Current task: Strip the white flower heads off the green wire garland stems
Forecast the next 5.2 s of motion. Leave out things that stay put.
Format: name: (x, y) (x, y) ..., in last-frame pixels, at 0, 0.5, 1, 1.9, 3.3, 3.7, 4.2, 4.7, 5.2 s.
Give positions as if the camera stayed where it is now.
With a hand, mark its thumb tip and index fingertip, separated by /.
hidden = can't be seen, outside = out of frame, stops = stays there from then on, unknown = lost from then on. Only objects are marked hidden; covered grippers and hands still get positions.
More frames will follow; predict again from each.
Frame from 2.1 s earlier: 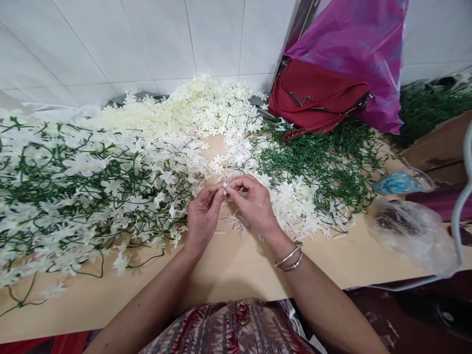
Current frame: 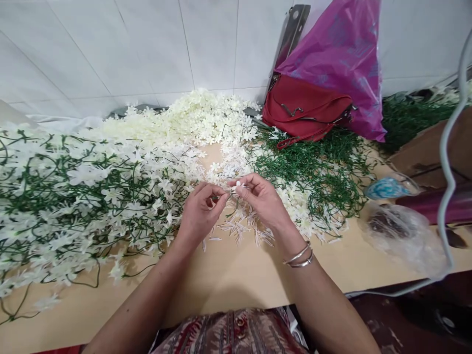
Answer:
thin green branched stem: (223, 199) (221, 201) (226, 194) (226, 199) (226, 201) (225, 204) (226, 199) (230, 224) (223, 240)
small white flower head: (238, 184) (232, 189) (240, 186) (232, 192) (231, 196) (230, 198) (232, 193) (237, 219) (242, 244)
left hand: (225, 195)/(225, 199) (221, 197)/(213, 200) (227, 194)/(225, 193) (228, 197)/(227, 199) (225, 198)/(225, 201) (226, 199)/(226, 204) (224, 197)/(225, 199) (235, 239)/(240, 236) (223, 208)/(223, 206)
right hand: (234, 188)/(240, 187) (230, 191)/(236, 191) (240, 185)/(242, 186) (230, 191)/(233, 194) (228, 196)/(231, 195) (227, 197)/(231, 199) (233, 194)/(235, 193) (248, 208)/(243, 213) (236, 198)/(232, 200)

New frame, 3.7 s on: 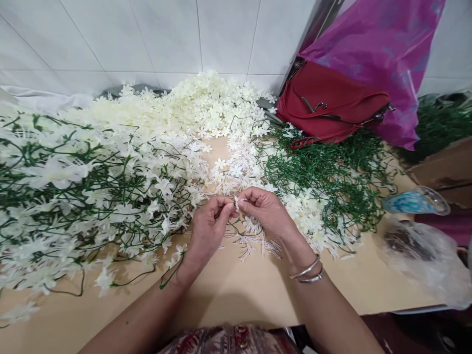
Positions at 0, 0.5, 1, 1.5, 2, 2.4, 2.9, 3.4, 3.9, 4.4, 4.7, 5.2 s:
thin green branched stem: (229, 206) (231, 202) (233, 229) (225, 246) (225, 246) (225, 246) (225, 246) (225, 246) (225, 246) (225, 246) (230, 247) (233, 230)
small white flower head: (237, 202) (240, 198) (244, 227) (248, 255) (248, 255) (248, 255) (248, 255) (248, 255) (248, 255) (248, 255) (248, 255) (247, 270)
small white flower head: hidden hidden hidden (228, 215) (225, 204) (242, 207) (245, 205) (250, 211) (252, 209) (273, 204) (275, 204) (268, 216)
left hand: (232, 204)/(232, 208) (232, 203)/(232, 205) (241, 251)/(247, 247) (231, 217)/(229, 213) (233, 206)/(225, 203) (245, 210)/(242, 198) (246, 204)/(244, 209) (245, 215)/(252, 207) (246, 217)/(252, 208) (237, 252)/(242, 253) (231, 273)/(230, 277) (237, 238)/(241, 233)
right hand: (235, 203)/(238, 203) (242, 201)/(244, 198) (256, 215)/(251, 221) (244, 203)/(240, 206) (246, 210)/(245, 214) (250, 209)/(255, 212) (250, 209)/(255, 211) (250, 212)/(259, 203) (257, 209)/(255, 213) (275, 203)/(278, 208) (273, 204)/(277, 207) (270, 220)/(268, 216)

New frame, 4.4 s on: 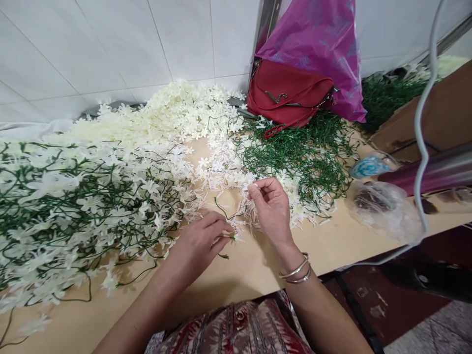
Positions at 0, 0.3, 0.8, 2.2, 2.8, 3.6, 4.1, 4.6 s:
thin green branched stem: (224, 232) (223, 235) (222, 218) (216, 224) (216, 223) (216, 222) (216, 222) (212, 219)
small white flower head: (238, 236) (238, 236) (236, 247) (234, 235) (234, 233) (235, 235) (233, 234) hidden
small white flower head: (249, 187) (250, 187) (242, 196) (218, 216) (218, 214) (219, 215) (218, 216) (216, 209)
left hand: (226, 235)/(230, 234) (225, 254)/(225, 258) (222, 220)/(226, 216) (215, 217)/(216, 221) (215, 216)/(216, 221) (214, 218)/(217, 222) (215, 217)/(218, 222) (211, 214)/(211, 214)
right hand: (250, 185)/(254, 189) (248, 186)/(253, 189) (242, 197)/(243, 197) (216, 214)/(221, 217) (215, 213)/(220, 215) (215, 213)/(222, 216) (213, 212)/(221, 218) (228, 210)/(229, 203)

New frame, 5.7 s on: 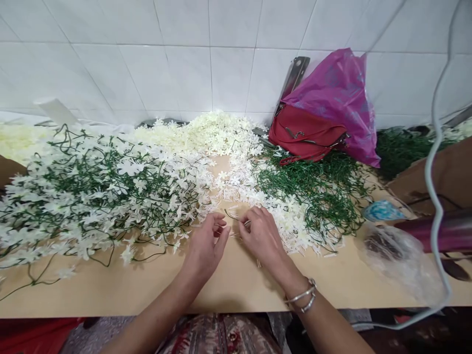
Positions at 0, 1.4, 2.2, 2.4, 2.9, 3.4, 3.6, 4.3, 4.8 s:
small white flower head: hidden hidden (230, 176) (233, 184) (238, 198) (227, 203) (226, 212) (228, 217) (233, 217)
small white flower head: hidden hidden hidden hidden (257, 212) (268, 222) (276, 250) hidden hidden
left hand: (226, 226)/(226, 219) (226, 222)/(232, 223) (230, 177)/(229, 178) (233, 184)/(226, 185) (235, 194)/(238, 196) (229, 201)/(227, 201) (228, 211)/(225, 210) (226, 217)/(222, 221) (229, 219)/(230, 219)
right hand: (241, 222)/(240, 228) (240, 212)/(238, 216) (254, 200)/(252, 203) (256, 194)/(253, 197) (247, 202)/(242, 207) (253, 210)/(254, 217) (283, 234)/(285, 239) (242, 210)/(246, 213) (235, 214)/(235, 218)

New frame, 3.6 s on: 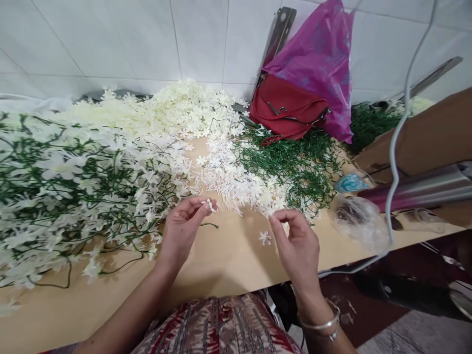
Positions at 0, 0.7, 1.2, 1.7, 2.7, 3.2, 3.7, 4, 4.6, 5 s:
small white flower head: (209, 205) (212, 210) (217, 209) (219, 214) (221, 211) (212, 208) (215, 206) stops
left hand: (212, 204)/(208, 202) (210, 210)/(205, 214) (214, 211)/(214, 211) (217, 212)/(216, 218) (216, 212)/(217, 218) (215, 210)/(215, 217) (215, 213)/(218, 212) stops
right hand: (271, 221)/(272, 225) (227, 199)/(231, 202) (220, 206)/(220, 210) (220, 205)/(224, 215) (223, 204)/(224, 211) (219, 211)/(213, 211) stops

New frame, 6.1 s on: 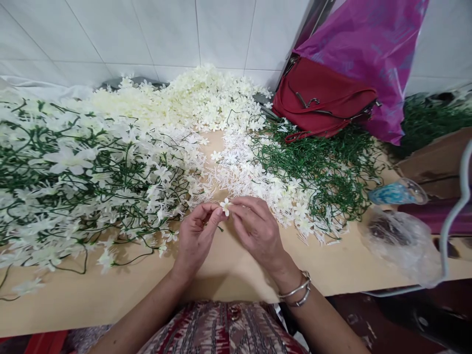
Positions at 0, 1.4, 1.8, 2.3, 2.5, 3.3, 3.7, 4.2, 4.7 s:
right hand: (235, 214)/(225, 208) (232, 214)/(226, 215) (232, 215)/(229, 218) (229, 215)/(226, 219) (229, 215)/(228, 220) (232, 214)/(231, 219) (231, 215)/(232, 219) (232, 212)/(231, 218) (231, 212)/(230, 208)

